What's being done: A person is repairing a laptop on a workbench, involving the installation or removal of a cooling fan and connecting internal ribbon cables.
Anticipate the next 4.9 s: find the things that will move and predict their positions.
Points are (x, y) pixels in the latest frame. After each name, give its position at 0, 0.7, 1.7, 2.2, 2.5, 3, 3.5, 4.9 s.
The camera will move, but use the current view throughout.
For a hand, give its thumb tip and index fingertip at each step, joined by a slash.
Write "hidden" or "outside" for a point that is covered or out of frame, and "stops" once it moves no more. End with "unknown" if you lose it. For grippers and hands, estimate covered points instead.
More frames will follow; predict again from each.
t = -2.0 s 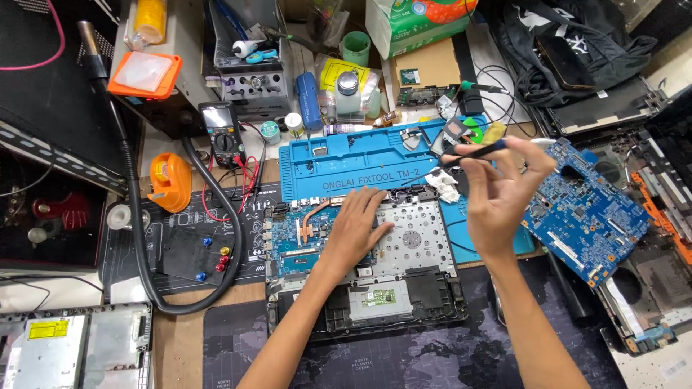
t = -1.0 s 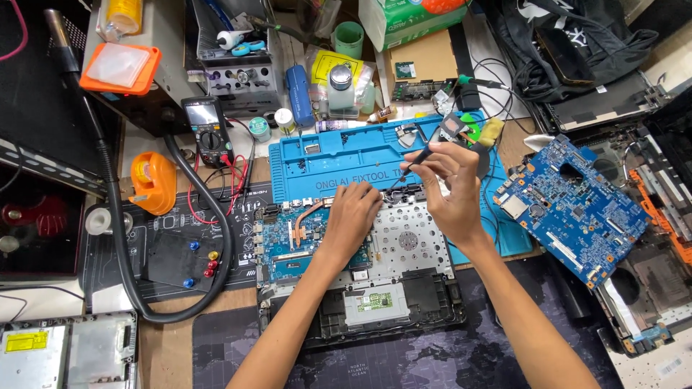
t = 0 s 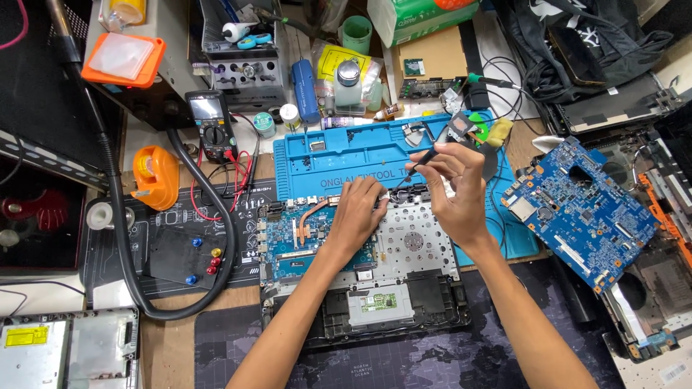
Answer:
left hand: (386, 200)/(384, 195) (385, 200)/(384, 196) (385, 200)/(383, 198) (386, 200)/(383, 197) (386, 200)/(383, 197) (386, 199)/(384, 196) (383, 199)/(385, 195) (254, 191)/(264, 174)
right hand: (422, 165)/(439, 144) (421, 154)/(433, 136) (416, 149)/(424, 137) (413, 156)/(432, 146) (414, 155)/(424, 146) (409, 156)/(420, 145) (411, 160)/(421, 139) (416, 157)/(434, 137)

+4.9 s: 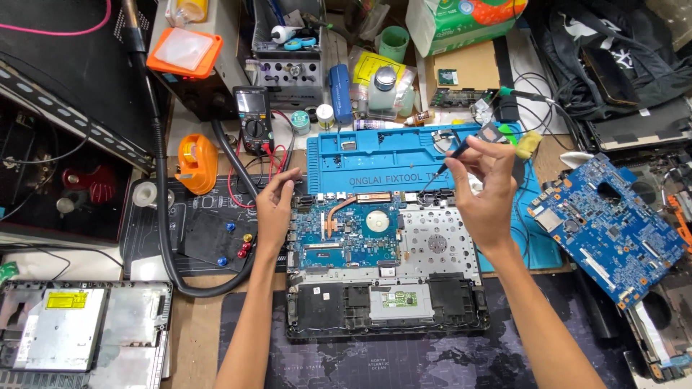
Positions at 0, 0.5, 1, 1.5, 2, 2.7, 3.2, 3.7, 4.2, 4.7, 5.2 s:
dark precision screwdriver: (449, 163) (425, 158) (272, 97) (247, 79) hidden hidden hidden hidden hidden hidden hidden
open laptop with blue motherboard: (386, 263) (386, 263) (386, 263) (386, 263) (386, 263) (379, 261) (380, 262) (381, 246) (377, 246) (378, 249) (382, 250)
left hand: (289, 183)/(300, 167) (277, 190)/(290, 170) (279, 189)/(293, 171) (277, 187)/(289, 168) (279, 186)/(291, 173) (285, 221)/(293, 205) (292, 255)/(296, 232) (295, 230)/(295, 209) (371, 255)/(376, 239) (434, 281)/(444, 266) (436, 271)/(440, 258)
right hand: (451, 159)/(472, 140) (426, 149)/(438, 130) (293, 114)/(297, 111) (259, 89)/(249, 88) (283, 101)/(259, 89) (442, 266)/(445, 246) (471, 270)/(468, 254) (490, 253)/(485, 242) (472, 285)/(477, 259) (471, 282)/(467, 268) (470, 277)/(465, 269)

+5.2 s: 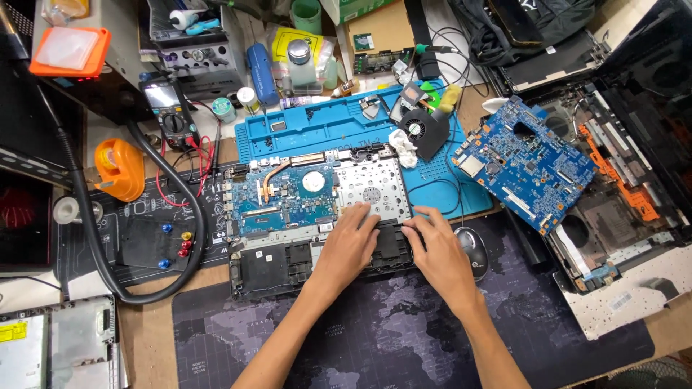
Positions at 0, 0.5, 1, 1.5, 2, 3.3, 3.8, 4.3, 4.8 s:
left hand: (377, 232)/(379, 218) (335, 222)/(341, 209) (332, 231)/(337, 209) (326, 225)/(339, 212) (325, 222)/(338, 210) (327, 217)/(340, 209) (334, 201)/(349, 189) (368, 163)/(368, 158) (385, 119)/(388, 113)
right hand: (403, 230)/(401, 224) (368, 232)/(342, 210) (360, 242)/(342, 216) (357, 381)/(356, 384) unknown

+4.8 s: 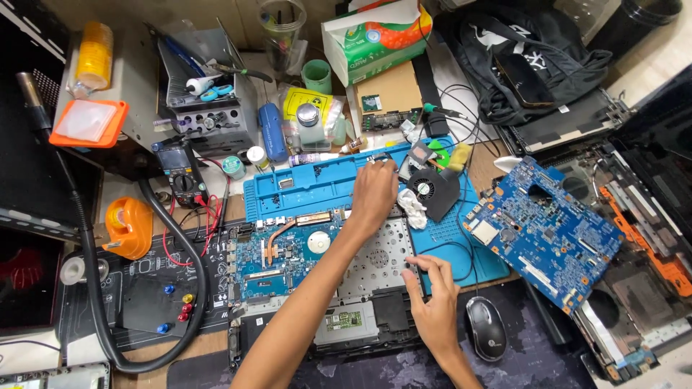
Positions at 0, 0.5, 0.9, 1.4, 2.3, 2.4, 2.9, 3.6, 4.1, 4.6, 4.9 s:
silver and black cooling fan: (416, 159) (416, 159) (420, 155) (388, 154) (352, 208) (351, 210) (342, 217) (326, 279) (318, 292) stops
left hand: (392, 177)/(395, 170) (394, 172)/(398, 171) (399, 166)/(397, 160) (373, 148)/(380, 148) (331, 201)/(337, 198) (333, 202)/(338, 198) (319, 210)/(326, 205) (306, 256)/(309, 266) (301, 270)/(298, 282) (301, 271)/(298, 286) (301, 265)/(298, 283)
right hand: (406, 274)/(405, 262) (407, 275)/(405, 265) (407, 275)/(406, 265) (407, 275)/(405, 267) (408, 274)/(406, 262) (408, 274)/(406, 262) (406, 274)/(407, 260) (328, 306)/(329, 260) (317, 320)/(317, 266) (317, 317)/(320, 264) (317, 307)/(317, 264)

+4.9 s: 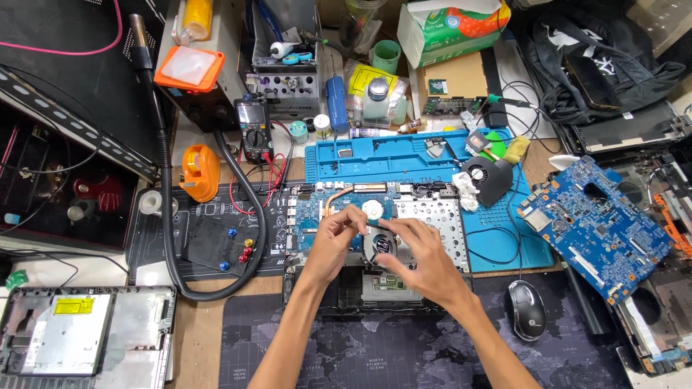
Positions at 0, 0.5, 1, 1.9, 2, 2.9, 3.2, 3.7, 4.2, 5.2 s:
silver and black cooling fan: (381, 245) (380, 242) (373, 244) (383, 233) (383, 232) (373, 212) stops
left hand: (364, 222)/(363, 236) (360, 219)/(360, 232) (352, 219)/(349, 224) (339, 220)/(347, 199) (340, 221)/(346, 200) (339, 224)/(341, 199) (339, 226)/(341, 201) (339, 227)/(343, 203) (339, 227)/(343, 204) (341, 228)/(350, 207)
right hand: (377, 262)/(379, 224) (370, 268)/(374, 219) (372, 272)/(378, 224) (378, 257)/(386, 216) (378, 255)/(387, 216) (367, 232)/(377, 195) (364, 229)/(373, 193) (364, 228)/(371, 192) (363, 228)/(371, 191) (372, 242)/(386, 210)

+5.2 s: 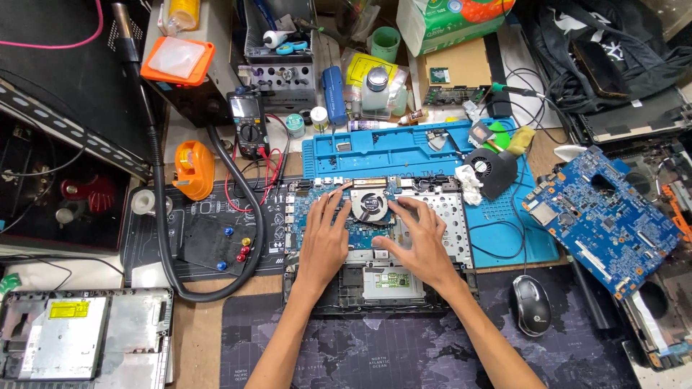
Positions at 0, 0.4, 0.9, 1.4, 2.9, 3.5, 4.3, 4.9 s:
dark precision screwdriver: hidden hidden hidden hidden hidden hidden (242, 91) (389, 118)
left hand: (340, 225)/(349, 204) (341, 226)/(352, 203) (338, 223)/(354, 202) (337, 223)/(355, 204) (300, 184)/(309, 166) (286, 184)/(294, 167) (287, 182)/(296, 163) (287, 184)/(300, 169)
right hand: (372, 239)/(387, 206) (374, 235)/(389, 205) (372, 237)/(386, 205) (373, 237)/(387, 205) (385, 224)/(386, 205) (381, 214)/(384, 204) (257, 123)/(235, 91) (363, 144)/(395, 107)

